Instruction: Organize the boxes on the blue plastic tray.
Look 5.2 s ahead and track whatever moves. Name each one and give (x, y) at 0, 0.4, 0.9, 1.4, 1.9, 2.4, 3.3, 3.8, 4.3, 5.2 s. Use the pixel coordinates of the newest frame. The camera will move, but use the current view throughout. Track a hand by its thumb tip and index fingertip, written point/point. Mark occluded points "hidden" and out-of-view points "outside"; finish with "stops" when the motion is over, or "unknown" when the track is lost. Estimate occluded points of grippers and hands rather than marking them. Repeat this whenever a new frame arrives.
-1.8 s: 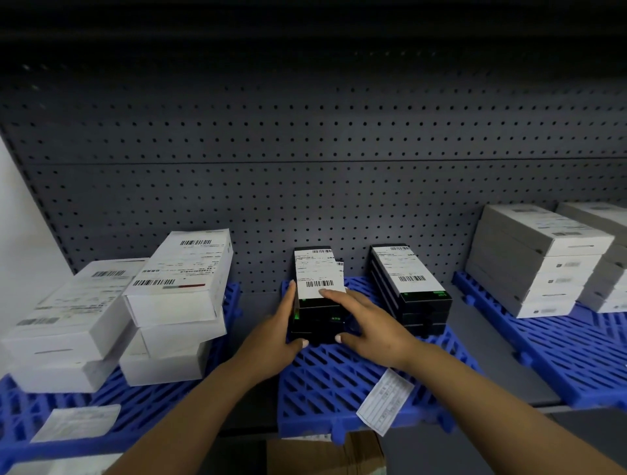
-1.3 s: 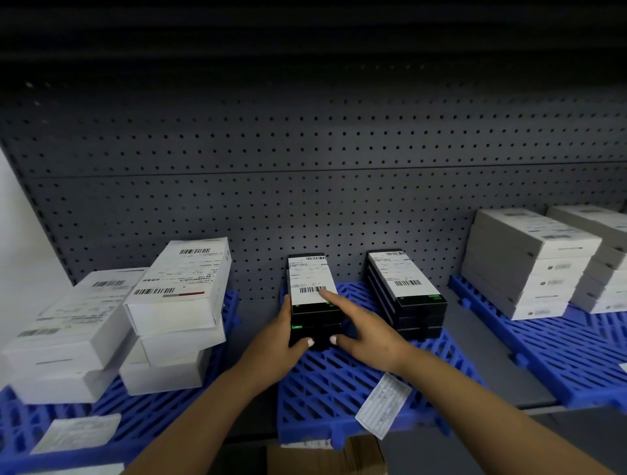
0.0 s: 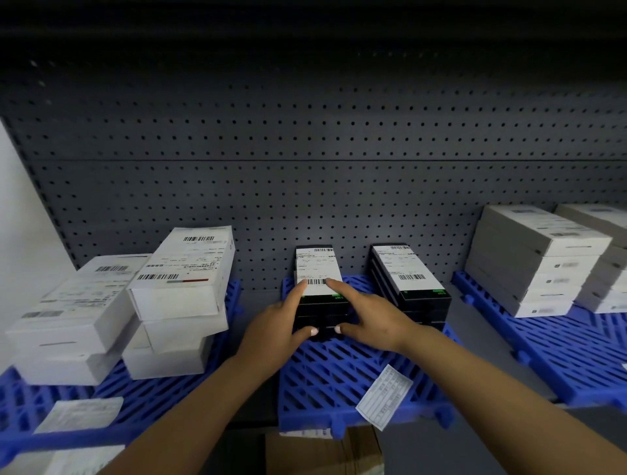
white paper label slip: (384, 397) (384, 397) (384, 397) (384, 397) (380, 393) (393, 386) (400, 393) stops
left hand: (318, 323)/(305, 273) (318, 325)/(306, 275) (317, 327)/(308, 278) (311, 319)/(325, 270) (354, 407)/(375, 394) (374, 435)/(404, 394) (381, 418)/(391, 376) (388, 412)/(378, 371) (389, 409)/(380, 360) (297, 358)/(281, 302)
right hand: (334, 324)/(326, 273) (336, 325)/(325, 273) (337, 325)/(324, 273) (374, 340)/(366, 296) (409, 400)/(388, 380) (399, 389)/(376, 354) (417, 407)/(395, 378) (416, 405)/(396, 365) (414, 408)/(397, 360) (342, 335)/(314, 287)

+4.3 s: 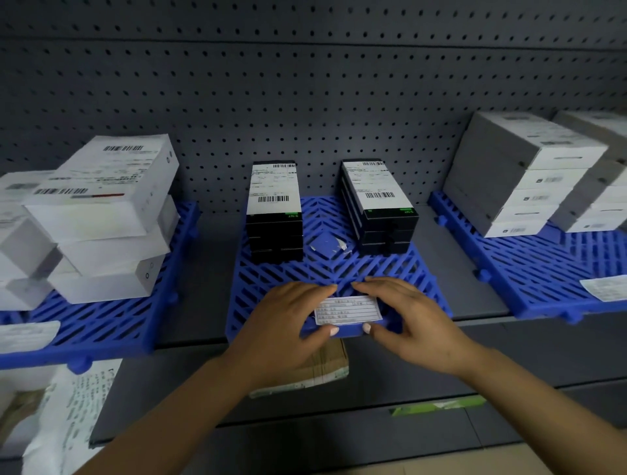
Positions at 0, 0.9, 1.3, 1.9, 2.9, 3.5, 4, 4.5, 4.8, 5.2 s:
stack of three white boxes: (110, 217) (110, 217) (110, 217) (91, 219) (75, 225) (74, 225) (73, 229) (91, 227) (94, 219) (101, 219)
stack of two white boxes: (22, 243) (22, 243) (22, 243) (22, 243) (22, 243) (22, 243) (22, 243) (22, 243) (22, 243) outside
left hand: (337, 326)/(335, 280) (222, 280)/(202, 218) (82, 260)/(73, 197) (83, 247)/(60, 175) (70, 244)/(83, 197) (73, 243)/(87, 179) (72, 238)/(68, 173) (76, 253)/(63, 176) (78, 257)/(8, 153) (50, 265)/(20, 195)
right hand: (364, 325)/(353, 281) (280, 255)/(246, 201) (160, 234)/(125, 170) (114, 236)/(99, 181) (107, 269)/(100, 185) (106, 239)/(109, 178) (115, 270)/(148, 191) (102, 285)/(144, 211) (131, 269)/(164, 198) (111, 266)/(138, 184)

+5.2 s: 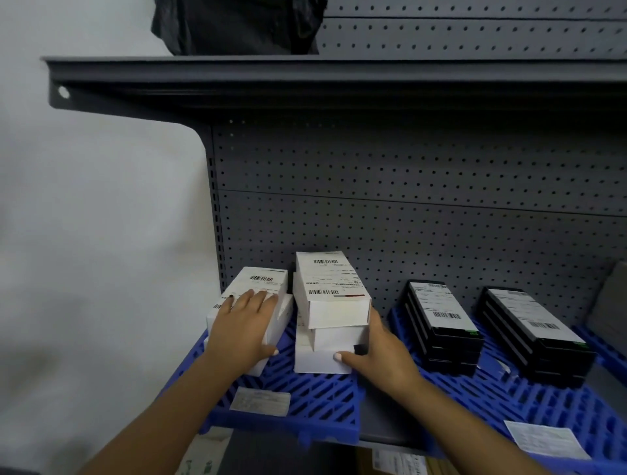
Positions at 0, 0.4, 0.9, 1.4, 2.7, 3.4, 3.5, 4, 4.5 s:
stack of three white boxes: (330, 313) (328, 312) (330, 311) (332, 310) (345, 319) (341, 320) (337, 321) (326, 307) (330, 309)
stack of two white boxes: (251, 313) (245, 308) (238, 306) stops
left hand: (281, 343)/(276, 288) (276, 340)/(267, 283) (328, 335)/(333, 284) (327, 310)/(314, 290) (293, 317)/(319, 263) (346, 353)/(339, 289) (333, 351)/(332, 289) (307, 327)/(311, 270) (311, 328)/(299, 267)
right hand: (335, 353)/(362, 292) (337, 350)/(361, 295) (342, 351)/(359, 303) (376, 337)/(387, 292) (398, 331)/(370, 296) (373, 351)/(370, 288) (370, 348)/(362, 291) (351, 330)/(344, 279) (349, 329)/(366, 271)

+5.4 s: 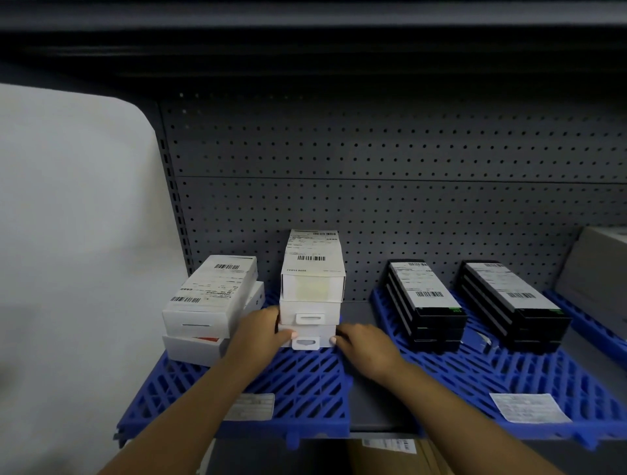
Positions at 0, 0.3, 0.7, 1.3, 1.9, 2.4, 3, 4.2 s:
stack of two white boxes: (212, 309) (212, 309) (212, 309) (212, 309) (212, 309) (212, 309) (204, 305) (188, 313)
left hand: (293, 326)/(289, 314) (295, 327)/(293, 313) (292, 318)/(290, 314) (294, 308)/(277, 250) (290, 293)/(292, 253) (290, 291)/(293, 249) (233, 351)/(220, 307) (206, 353)/(196, 311)
right hand: (332, 333)/(336, 335) (327, 329)/(328, 313) (328, 321)/(325, 306) (335, 306)/(346, 257) (332, 299)/(332, 260) (332, 299)/(330, 260) (276, 315)/(272, 277) (245, 345)/(218, 302)

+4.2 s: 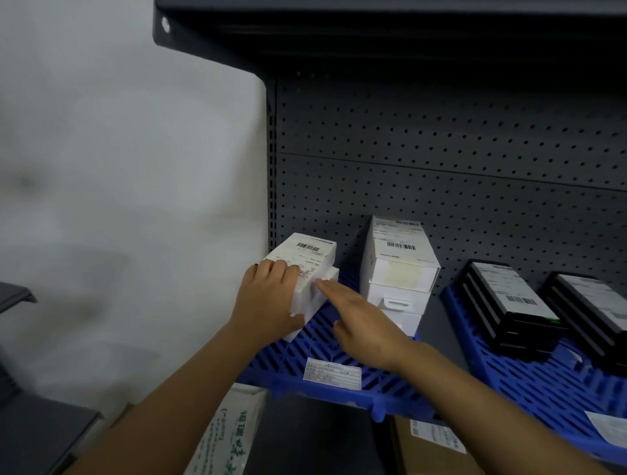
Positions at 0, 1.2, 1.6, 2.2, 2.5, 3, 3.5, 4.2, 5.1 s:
stack of two white boxes: (301, 281) (289, 275) (281, 276) (287, 279) (288, 278) (285, 281) (287, 279) (300, 279) (305, 279)
left hand: (299, 320)/(291, 281) (255, 319)/(275, 273) (261, 318)/(273, 272) (293, 310)/(296, 265) (282, 315)/(255, 258) (255, 304)/(263, 269) (251, 303)/(262, 274) (275, 301)/(275, 270) (293, 314)/(281, 254)
right hand: (340, 319)/(317, 275) (335, 321)/(324, 279) (327, 312)/(313, 272) (328, 317)/(315, 267) (324, 308)/(310, 270) (303, 310)/(298, 271) (298, 300)/(302, 268) (316, 293)/(321, 269) (312, 306)/(319, 267)

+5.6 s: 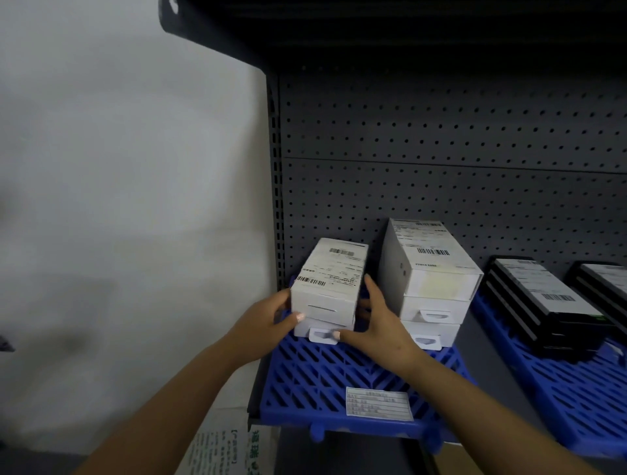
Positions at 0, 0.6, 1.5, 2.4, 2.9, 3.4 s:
stack of two white boxes: (329, 290) (323, 290) (319, 288) (316, 290) (315, 281) (315, 281)
left hand: (302, 314)/(307, 293) (294, 318)/(294, 282) (299, 312)/(295, 275) (297, 316)/(293, 270) (385, 329)/(376, 268) (416, 345)/(394, 303)
right hand: (333, 332)/(363, 269) (332, 321)/(347, 271) (341, 314)/(343, 265) (334, 312)/(341, 256) (472, 334)/(484, 277) (443, 341)/(443, 315)

